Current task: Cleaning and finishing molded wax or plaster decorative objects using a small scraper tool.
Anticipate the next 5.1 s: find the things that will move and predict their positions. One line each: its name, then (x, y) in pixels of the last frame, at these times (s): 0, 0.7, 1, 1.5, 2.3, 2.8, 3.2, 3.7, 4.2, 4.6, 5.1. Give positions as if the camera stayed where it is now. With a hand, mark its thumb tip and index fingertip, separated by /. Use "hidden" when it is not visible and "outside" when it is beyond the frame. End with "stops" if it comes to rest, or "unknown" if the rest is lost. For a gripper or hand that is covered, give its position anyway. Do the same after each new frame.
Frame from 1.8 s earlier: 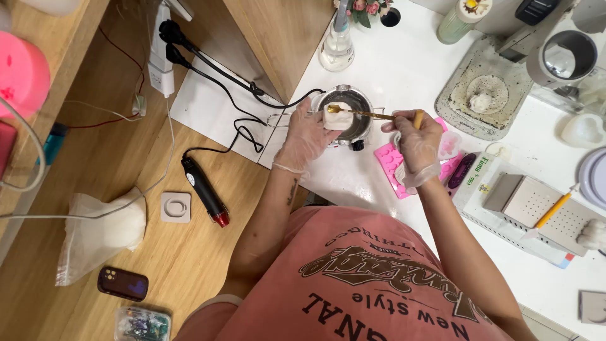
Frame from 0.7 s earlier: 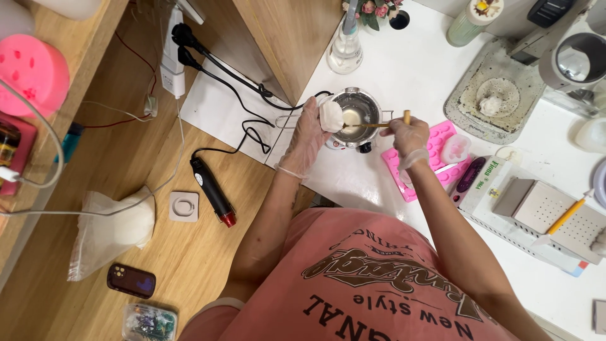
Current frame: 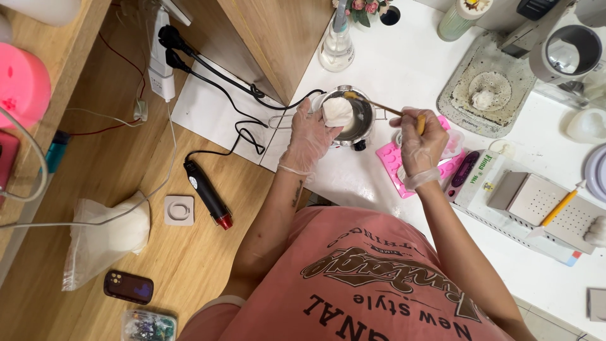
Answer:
white silicone mold base: (337, 112) (322, 115) (342, 116) (340, 115) (328, 110) (337, 109) (333, 109) (342, 113) (340, 115) (332, 111) (343, 111)
long gold spoon with wooden handle: (385, 108) (381, 118) (379, 117) (391, 111) (384, 115) (393, 112) (375, 125) (386, 115) stops
right hand: (407, 117)/(403, 114) (401, 120)/(396, 120) (404, 118)/(400, 119) (413, 118)/(408, 116) (408, 117)/(403, 116) (414, 119)/(409, 115) (391, 124)/(385, 125) (407, 120)/(404, 118) (400, 119)/(396, 118) (408, 123)/(404, 121) (407, 128)/(405, 122)

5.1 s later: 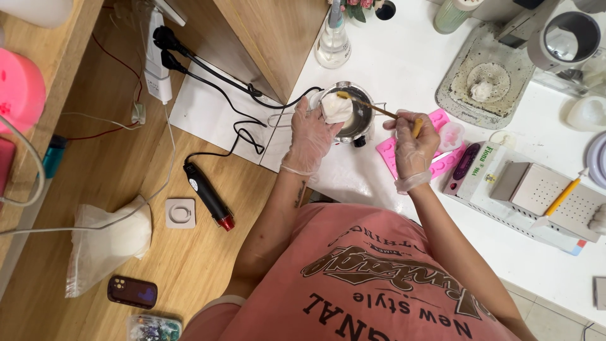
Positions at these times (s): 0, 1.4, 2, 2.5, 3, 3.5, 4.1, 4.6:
white silicone mold base: (336, 108) (326, 97) (325, 101) (320, 102) (332, 100) (333, 96) (337, 93) (337, 103)
long gold spoon with wooden handle: (380, 110) (378, 119) (374, 113) (380, 113) (378, 119) (395, 105) (390, 120) (378, 118)
left hand: (302, 96)/(333, 96) (300, 95)/(311, 86) (302, 98)/(317, 87) (297, 100)/(314, 87) (301, 96)/(325, 89) (297, 94)/(324, 86) (296, 95)/(327, 85) (305, 94)/(329, 91)
right hand: (401, 121)/(399, 116) (401, 131)/(400, 125) (393, 117)/(390, 113) (404, 117)/(400, 116) (404, 126)/(399, 124) (421, 114)/(418, 113) (412, 128)/(408, 126) (391, 117)/(390, 118)

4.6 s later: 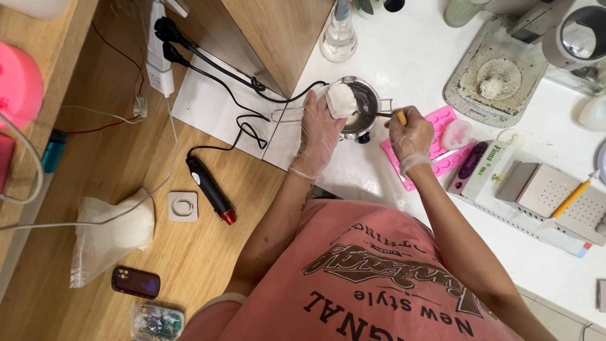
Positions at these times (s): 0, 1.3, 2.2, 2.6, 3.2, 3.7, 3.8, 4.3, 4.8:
white silicone mold base: (341, 99) (347, 97) (327, 110) (347, 108) (339, 107) (330, 104) (331, 105) (340, 106) (340, 107)
long gold spoon with wooden handle: (383, 115) (403, 98) (381, 109) (384, 104) (390, 106) (385, 112) (393, 107) (396, 105) (385, 101)
left hand: (308, 90)/(333, 87) (307, 87)/(344, 85) (296, 98)/(328, 97) (310, 95)/(346, 95) (308, 92)/(334, 92) (307, 91)/(326, 87) (305, 92)/(328, 89) (308, 96)/(333, 89) (313, 92)/(332, 90)
right hand: (395, 114)/(394, 115) (431, 109)/(430, 110) (402, 110)/(397, 112) (412, 107)/(407, 107) (409, 111)/(404, 107) (406, 112)/(401, 113) (419, 109)/(414, 107) (422, 110)/(417, 108) (397, 105)/(394, 101)

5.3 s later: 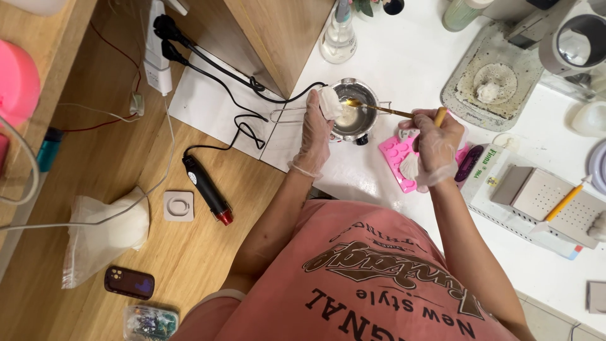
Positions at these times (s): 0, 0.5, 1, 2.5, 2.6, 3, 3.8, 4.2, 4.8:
white silicone mold base: (329, 103) (336, 100) (331, 104) (337, 110) (339, 110) (352, 105) (376, 111) (355, 110) (360, 112)
long gold spoon with wooden handle: (393, 112) (394, 114) (375, 115) (382, 116) (381, 116) (386, 119) stops
flat white petal-shaped mold top: (409, 168) (409, 168) (409, 168) (409, 168) (409, 168) (409, 168) (411, 168) (438, 132) (389, 94)
left hand: (310, 92)/(322, 89) (314, 89)/(321, 85) (304, 93)/(326, 90) (311, 96)/(339, 97) (312, 96)/(341, 98) (322, 94)/(351, 99) (344, 97)/(371, 98) (325, 100)/(349, 99) (334, 92)/(359, 96)
right hand: (419, 116)/(414, 116) (417, 121)/(412, 119) (392, 111)/(387, 115) (394, 116)/(395, 111) (393, 117)/(400, 107) (450, 173)/(465, 160) (413, 163)/(427, 160) (457, 132)/(459, 126) (393, 83)/(392, 75)

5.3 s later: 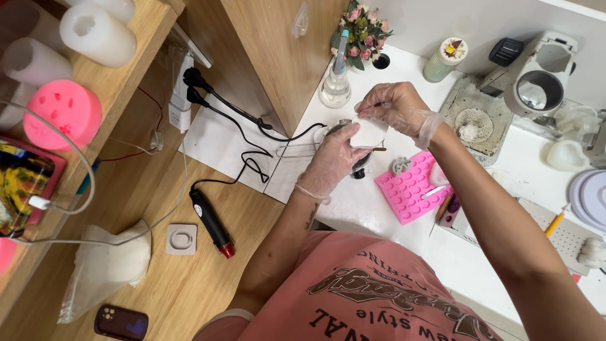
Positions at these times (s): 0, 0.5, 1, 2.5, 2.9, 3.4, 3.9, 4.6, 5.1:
flat white petal-shaped mold top: (368, 131) (365, 126) (377, 125) (540, 223) (555, 220) (566, 223) (565, 223) hidden hidden
yellow scraper tool: (555, 224) (555, 224) (555, 224) (566, 285) (561, 283) (561, 292) (582, 293) outside outside
left hand: (356, 123)/(368, 119) (355, 127)/(361, 119) (370, 128)/(375, 117) (531, 220)/(527, 208) (542, 221)/(547, 196) (531, 241)/(559, 211) (532, 244)/(557, 210) (512, 245)/(525, 220) (509, 242)/(519, 218)
right hand: (364, 115)/(361, 110) (371, 106)/(369, 102) (382, 126)/(381, 123) (558, 295)/(556, 299) (552, 292)/(549, 296) (548, 294)/(544, 303) outside (519, 180)/(514, 178) (530, 183)/(530, 172)

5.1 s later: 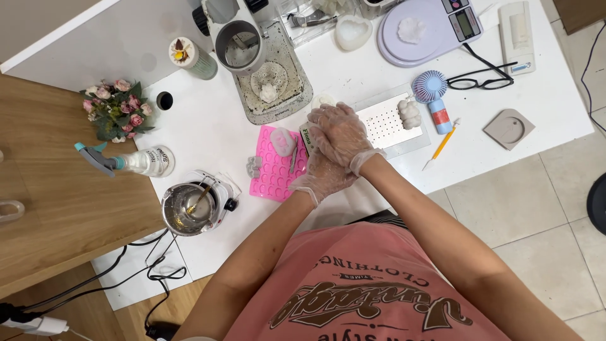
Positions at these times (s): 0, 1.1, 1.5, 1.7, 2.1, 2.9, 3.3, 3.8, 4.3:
left hand: (362, 169)/(355, 140) (361, 168)/(355, 124) stops
right hand: (314, 132)/(311, 118) (363, 164)/(365, 127) (364, 154)/(358, 117) (364, 155)/(360, 117) (366, 171)/(365, 129) (368, 163)/(370, 128) (366, 161)/(373, 126) (363, 171)/(368, 152) (368, 160)/(367, 129)

